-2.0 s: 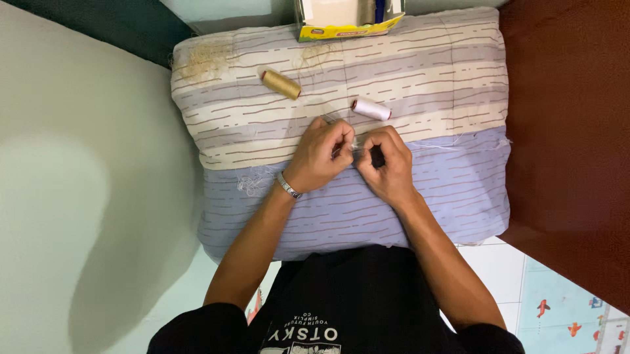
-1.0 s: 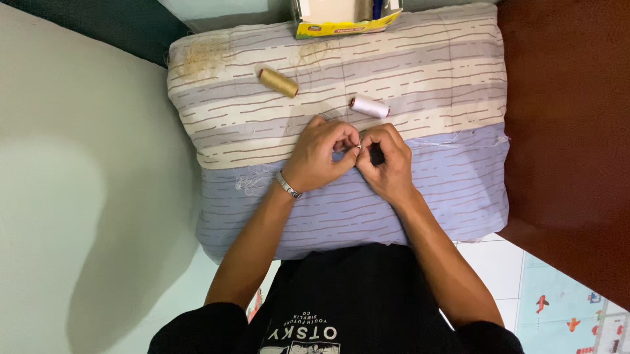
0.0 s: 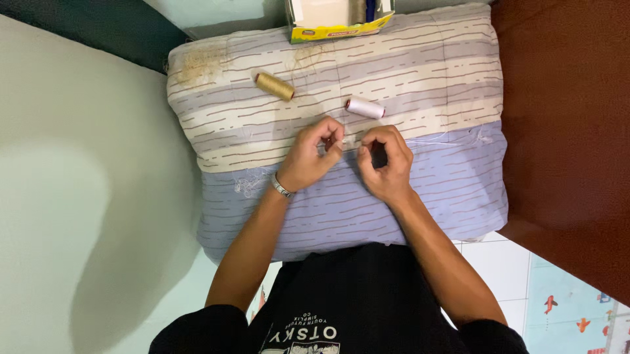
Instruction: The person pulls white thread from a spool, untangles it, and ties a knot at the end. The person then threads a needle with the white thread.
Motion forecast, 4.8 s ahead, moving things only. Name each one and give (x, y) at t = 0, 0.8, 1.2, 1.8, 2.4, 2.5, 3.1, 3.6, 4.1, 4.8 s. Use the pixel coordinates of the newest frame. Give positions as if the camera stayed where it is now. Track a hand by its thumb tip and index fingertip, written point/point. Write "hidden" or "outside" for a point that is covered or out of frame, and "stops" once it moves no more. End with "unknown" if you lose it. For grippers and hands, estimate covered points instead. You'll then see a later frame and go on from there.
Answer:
white thread: (352, 145) (354, 149) (356, 144) (361, 138) (357, 142) (358, 143) (361, 144) (363, 139) (368, 136) (374, 131)
left hand: (340, 145)/(338, 141) (351, 154)/(347, 148) (337, 146)/(337, 145) (353, 147)/(350, 136) (353, 142)/(350, 139) (354, 142)/(350, 139) (357, 148)/(352, 144) (355, 149)/(353, 135) (294, 109)/(302, 112) (333, 132)/(335, 119)
right hand: (362, 145)/(368, 140) (355, 150)/(362, 145) (369, 145)/(374, 142) (369, 138)/(373, 138) (355, 143)/(363, 143) (357, 142)/(364, 141) (366, 142)/(373, 142) (371, 139)/(374, 140) (374, 133)/(378, 136) (383, 139)/(381, 127)

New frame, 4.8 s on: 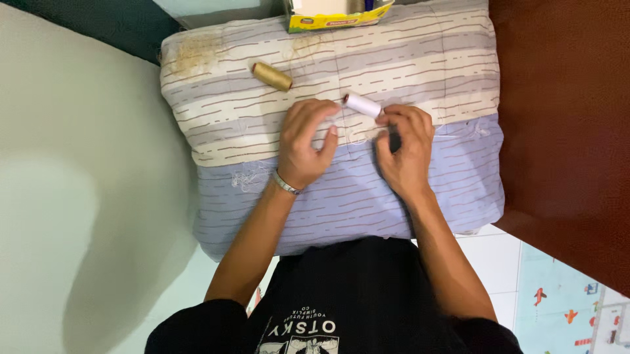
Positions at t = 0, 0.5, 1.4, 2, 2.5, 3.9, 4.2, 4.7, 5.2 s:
white thread: (374, 125) (371, 130) (416, 134) (373, 131) (373, 130) (368, 142) stops
left hand: (333, 125)/(335, 112) (354, 134)/(350, 131) (341, 122)/(335, 121) (342, 121)/(336, 118) (339, 115)/(333, 115) (363, 146)/(359, 137) (361, 148)/(358, 139) stops
right hand: (383, 134)/(381, 121) (382, 130)/(385, 127) (448, 144)/(451, 138) (372, 137)/(375, 123) (380, 132)/(383, 128) (367, 147)/(373, 143) (368, 147)/(373, 143) (375, 143)/(380, 142) (367, 147)/(374, 138)

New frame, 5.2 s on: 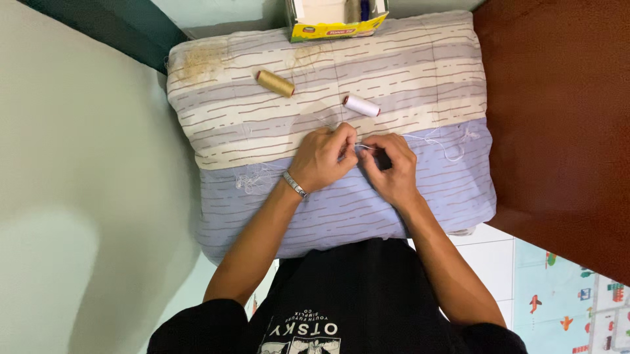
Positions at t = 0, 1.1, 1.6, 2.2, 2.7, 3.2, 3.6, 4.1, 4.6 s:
right hand: (362, 151)/(368, 142) (370, 143)/(371, 140) (367, 142)/(369, 138) (367, 143)/(368, 138) (367, 143)/(369, 138) (368, 142)/(370, 138) stops

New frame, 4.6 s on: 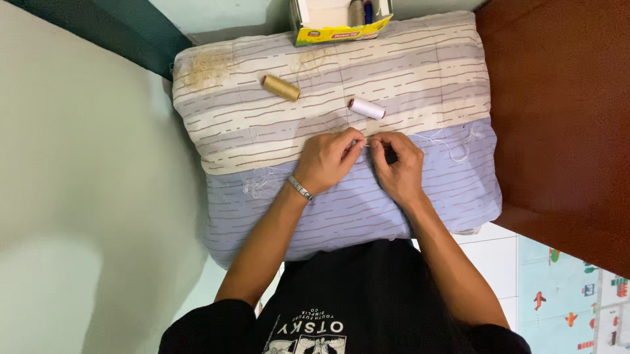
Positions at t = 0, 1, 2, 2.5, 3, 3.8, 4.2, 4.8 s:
white thread: (368, 144) (372, 137) (388, 130) (416, 111) (360, 150) (405, 136) (344, 139) (377, 150)
left hand: (363, 145)/(360, 142) (357, 140)/(355, 134) (334, 125)/(329, 127) (307, 117)/(303, 125) (356, 140)/(351, 138) (338, 127)/(336, 129) (333, 131)/(339, 133) (362, 153)/(356, 150)
right hand: (375, 142)/(376, 138) (383, 138)/(377, 135) (416, 131)/(408, 130) (498, 110)/(489, 108) (360, 158)/(360, 137) (450, 137)/(455, 125) (339, 168)/(342, 131) (390, 143)/(382, 143)

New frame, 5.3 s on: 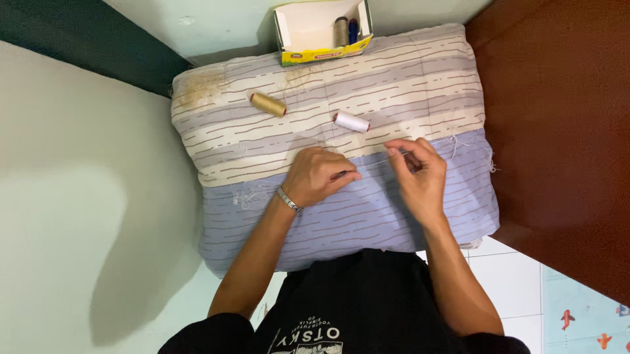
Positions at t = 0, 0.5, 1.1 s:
white thread: (376, 160) (362, 155) (384, 140)
left hand: (359, 178)/(350, 175) (334, 144)/(334, 152) (269, 120)/(282, 134)
right hand: (389, 150)/(388, 144) (376, 161)/(375, 159) (426, 138)/(425, 141)

